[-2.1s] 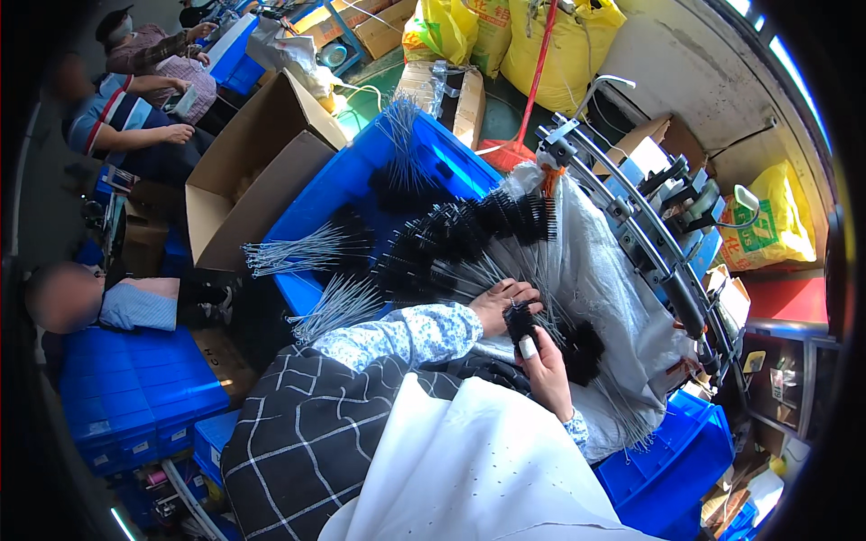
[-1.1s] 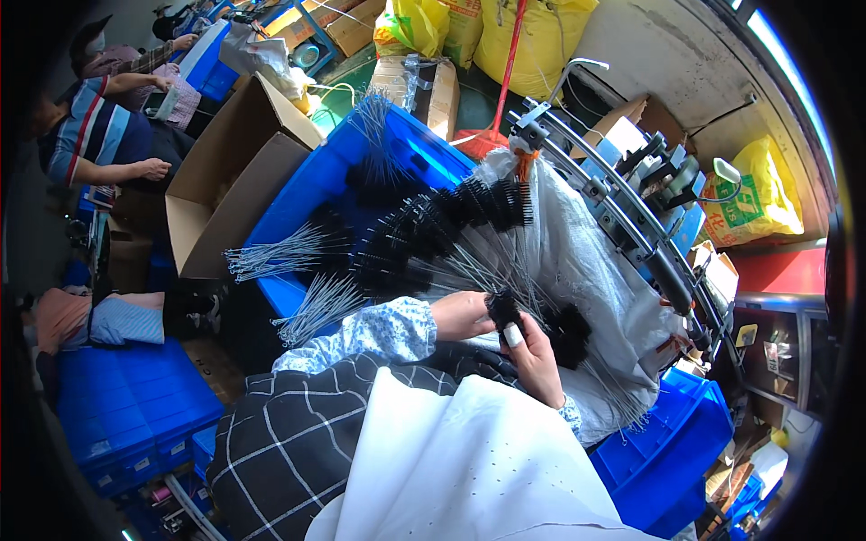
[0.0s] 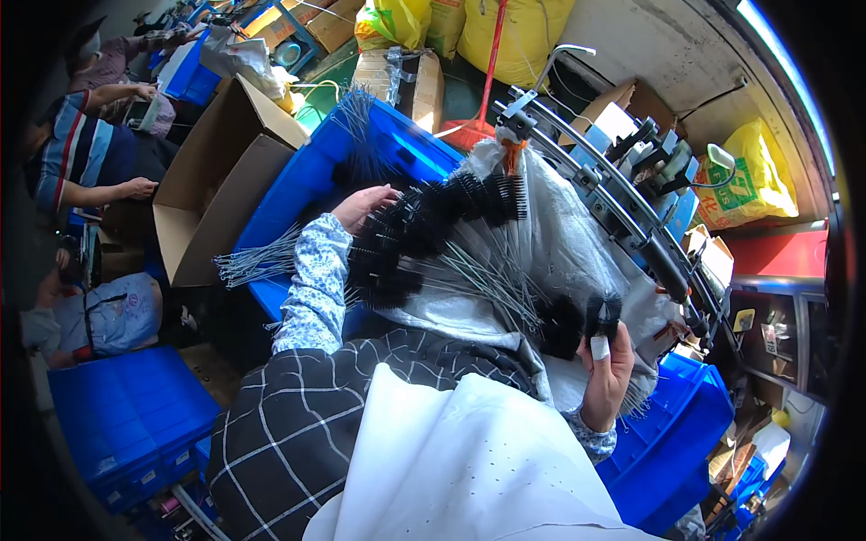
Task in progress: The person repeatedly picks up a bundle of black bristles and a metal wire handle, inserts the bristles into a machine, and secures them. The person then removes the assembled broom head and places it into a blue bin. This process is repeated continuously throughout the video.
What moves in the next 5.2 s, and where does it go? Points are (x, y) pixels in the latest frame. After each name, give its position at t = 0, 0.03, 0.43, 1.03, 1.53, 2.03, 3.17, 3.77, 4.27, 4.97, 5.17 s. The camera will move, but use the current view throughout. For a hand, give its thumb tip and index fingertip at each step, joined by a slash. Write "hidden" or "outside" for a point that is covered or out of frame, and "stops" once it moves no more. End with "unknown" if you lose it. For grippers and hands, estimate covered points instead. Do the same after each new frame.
black bristle wire brush: (602, 319) (601, 318) (597, 312) (601, 305) (608, 307) (687, 239) (684, 208) (684, 204) (671, 187) (663, 162) (677, 194)
black bristle wire brush: hidden hidden hidden hidden hidden (372, 197) (203, 170) (439, 219) (401, 203) (414, 208) (387, 197)
sliding machine carriage with black grip: (666, 269) (666, 269) (666, 269) (666, 269) (666, 269) (666, 269) (666, 269) (657, 251) (639, 236) (620, 217) (639, 238)
left hand: (384, 188)/(398, 197) (388, 185)/(401, 194) (394, 185)/(402, 184) (398, 223)/(398, 221) (391, 221)/(385, 223) (323, 165)/(330, 168) (159, 151)/(166, 137) (405, 155)/(424, 159) (359, 147)/(382, 143) (374, 149)/(399, 151) (341, 146)/(360, 136)
right hand: (599, 343)/(604, 314) (597, 341)/(602, 313) (596, 332)/(597, 309) (599, 321)/(607, 299) (603, 321)/(611, 303) (687, 255)/(696, 246) (688, 227)/(693, 208) (686, 238)/(701, 230) (676, 223)/(691, 215) (666, 208)/(676, 201) (681, 229)/(693, 220)

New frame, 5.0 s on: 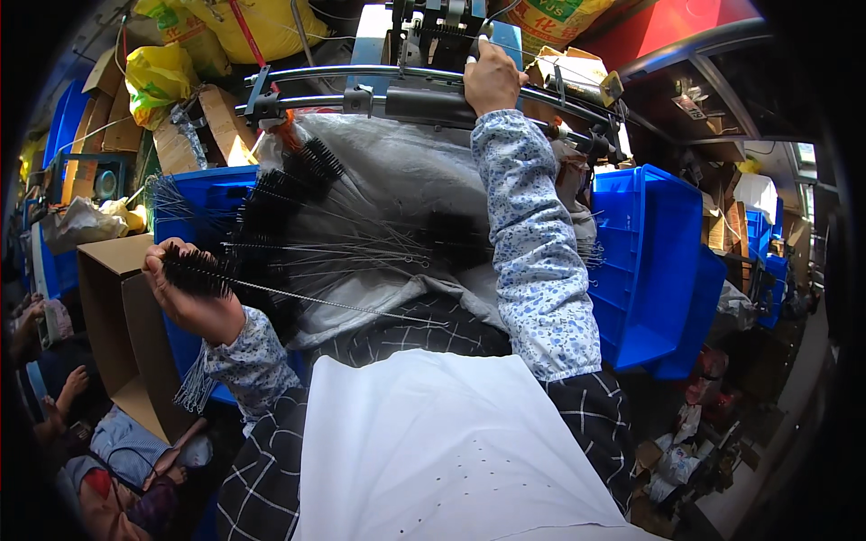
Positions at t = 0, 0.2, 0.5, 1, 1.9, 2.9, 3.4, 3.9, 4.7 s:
black bristle wire brush: (440, 22) (478, 39) (511, 43) hidden hidden hidden hidden hidden hidden
black bristle wire brush: (210, 276) (197, 278) (186, 261) (312, 208) (504, 52) (497, 43) (502, 38) (470, 36) (448, 31)
black bristle wire brush: hidden hidden hidden hidden (264, 248) (164, 313) (174, 297) (163, 303) (174, 297)
sliding machine carriage with black grip: (428, 104) (466, 107) (511, 111) (500, 114) (500, 114) (500, 114) (494, 111) (460, 108) (440, 106)
left hand: (148, 266)/(165, 248) (137, 279)/(144, 255) (156, 258)/(138, 254) (248, 206)/(257, 194) (222, 240)/(227, 249) (105, 332)/(112, 310) (114, 312)/(115, 289) (102, 321)/(108, 300) (114, 310)/(116, 287)
right hand: (474, 60)/(481, 46) (506, 67)/(514, 51) (557, 56)/(561, 52) (530, 189)/(520, 168) (516, 60)/(516, 48) (518, 53)/(507, 37) (530, 71)/(542, 55) (501, 63)/(511, 45) (482, 61)/(493, 43)

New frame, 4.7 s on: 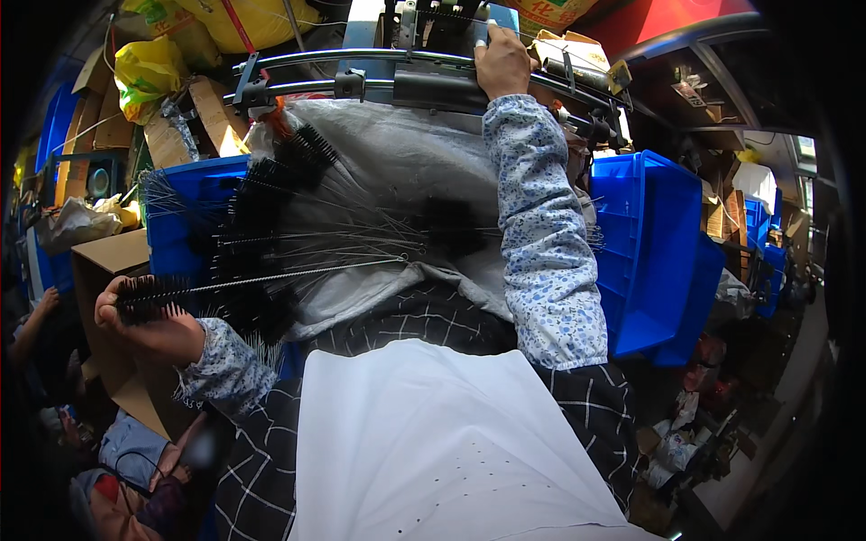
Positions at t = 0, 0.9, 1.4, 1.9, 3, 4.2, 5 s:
black bristle wire brush: (165, 295) (319, 199) (509, 35) (499, 33) (476, 17) (494, 28) hidden
black bristle wire brush: hidden hidden (255, 240) (261, 239) (142, 289) (161, 266) (205, 223)
sliding machine carriage with black grip: (436, 89) (503, 95) (503, 95) (503, 95) (465, 89) (497, 93) (501, 101)
left hand: (105, 312)/(107, 288) (252, 198)/(264, 186) (213, 236)/(212, 238) (222, 239)/(224, 242) (111, 289)/(96, 286) (112, 286)/(111, 269) (156, 229)/(161, 216)
right hand: (479, 44)/(491, 26) (525, 164)/(510, 144) (521, 45)/(522, 35) (513, 41)/(512, 29) (510, 46)/(519, 30) (522, 50)/(530, 33) (541, 161)/(528, 138)

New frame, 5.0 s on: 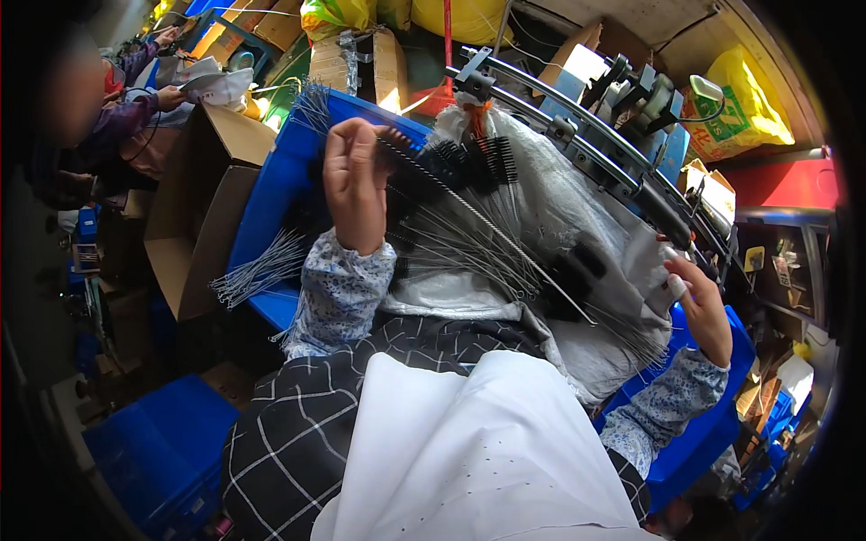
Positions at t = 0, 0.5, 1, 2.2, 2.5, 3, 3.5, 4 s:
black bristle wire brush: (417, 165) (643, 166) (678, 154) (680, 148) (669, 134) (652, 113) (638, 101) (679, 146)
black bristle wire brush: hidden hidden (402, 200) (272, 155) (217, 170) (232, 174) (271, 169) (333, 156)
sliding machine carriage with black grip: (663, 215) (663, 215) (663, 215) (663, 215) (646, 193) (626, 176) (605, 164) (659, 209)
left hand: (364, 135)/(373, 128) (414, 168)/(411, 156) (371, 176)/(367, 179) (235, 144)/(236, 133) (199, 150)/(189, 141) (205, 164)/(205, 147) (229, 151)/(239, 130) (293, 138)/(297, 118)
right hand: (673, 278)/(671, 255) (650, 197)/(655, 180) (686, 170)/(689, 160) (688, 186)/(707, 177) (680, 172)/(693, 162) (664, 155)/(678, 145) (652, 143)/(661, 137) (708, 181)/(714, 174)

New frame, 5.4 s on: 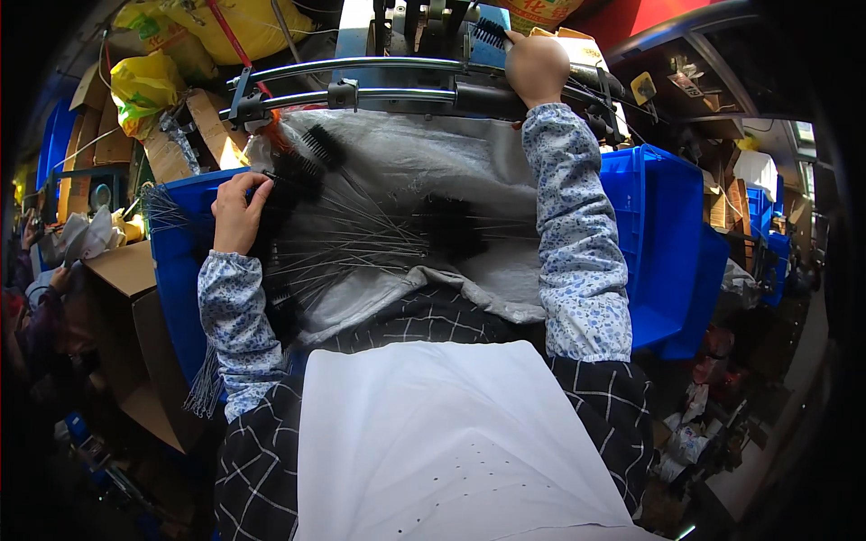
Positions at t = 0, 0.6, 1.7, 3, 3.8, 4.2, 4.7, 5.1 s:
black bristle wire brush: (492, 34) (491, 28) (417, 13) hidden hidden hidden hidden hidden
black bristle wire brush: (294, 187) (258, 187) (145, 249) (389, 145) (493, 34) (490, 28) (483, 24) (454, 20)
black bristle wire brush: (323, 146) (323, 146) (323, 146) hidden (324, 147) (314, 149) (159, 193) (131, 237)
sliding machine carriage with black grip: (494, 99) (494, 99) (404, 91) (498, 100) (498, 100) (498, 100) (478, 98) (448, 92)
left hand: (268, 182)/(263, 178) (215, 173)/(223, 172) (122, 252)/(107, 249) (328, 136)/(339, 127) (303, 127)/(298, 127) (285, 126)/(282, 130) (129, 197)/(120, 189) (120, 241)/(93, 240)
right hand: (509, 44)/(507, 33) (522, 50)/(535, 30) (452, 39)/(461, 24) (472, 163)/(459, 144) (511, 45)/(506, 32) (515, 41)/(504, 22) (515, 53)/(525, 36) (488, 48)/(499, 29)

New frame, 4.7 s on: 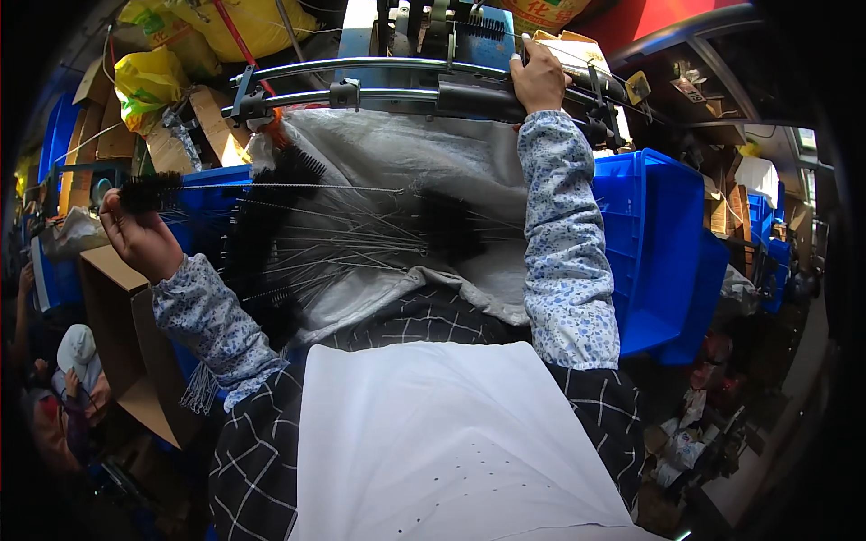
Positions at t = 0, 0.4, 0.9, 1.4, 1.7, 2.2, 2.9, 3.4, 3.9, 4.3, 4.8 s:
black bristle wire brush: (484, 27) (456, 22) (420, 12) (496, 29) (511, 32) hidden hidden hidden hidden hidden hidden
black bristle wire brush: (162, 189) (133, 232) (148, 220) (162, 208) (211, 177) (395, 159) (493, 36) (492, 30) (486, 26) (459, 21) (423, 12)
black bristle wire brush: hidden hidden hidden hidden hidden hidden (276, 192) (241, 183) (153, 213) (107, 280) (137, 249)
sliding machine carriage with black grip: (478, 100) (449, 94) (407, 93) (504, 99) (522, 104) (496, 104) (496, 104) (496, 104) (476, 100) (449, 95) (406, 91)
left hand: (133, 193)/(124, 185) (123, 235)/(97, 234) (119, 228)/(111, 219) (118, 223)/(120, 208) (163, 167)/(171, 155) (349, 146)/(360, 140) (248, 180)/(247, 182) (199, 171)/(206, 172) (110, 220)/(111, 206) (92, 269)/(79, 265) (108, 239)/(98, 231)
right hand: (516, 56)/(526, 39) (489, 50)/(501, 32) (458, 42)/(463, 31) (535, 53)/(541, 39) (565, 53)/(566, 49) (424, 181)/(416, 174) (507, 46)/(510, 35) (516, 43)/(509, 21) (515, 55)/(525, 38) (494, 49)/(503, 31) (457, 39)/(464, 29)

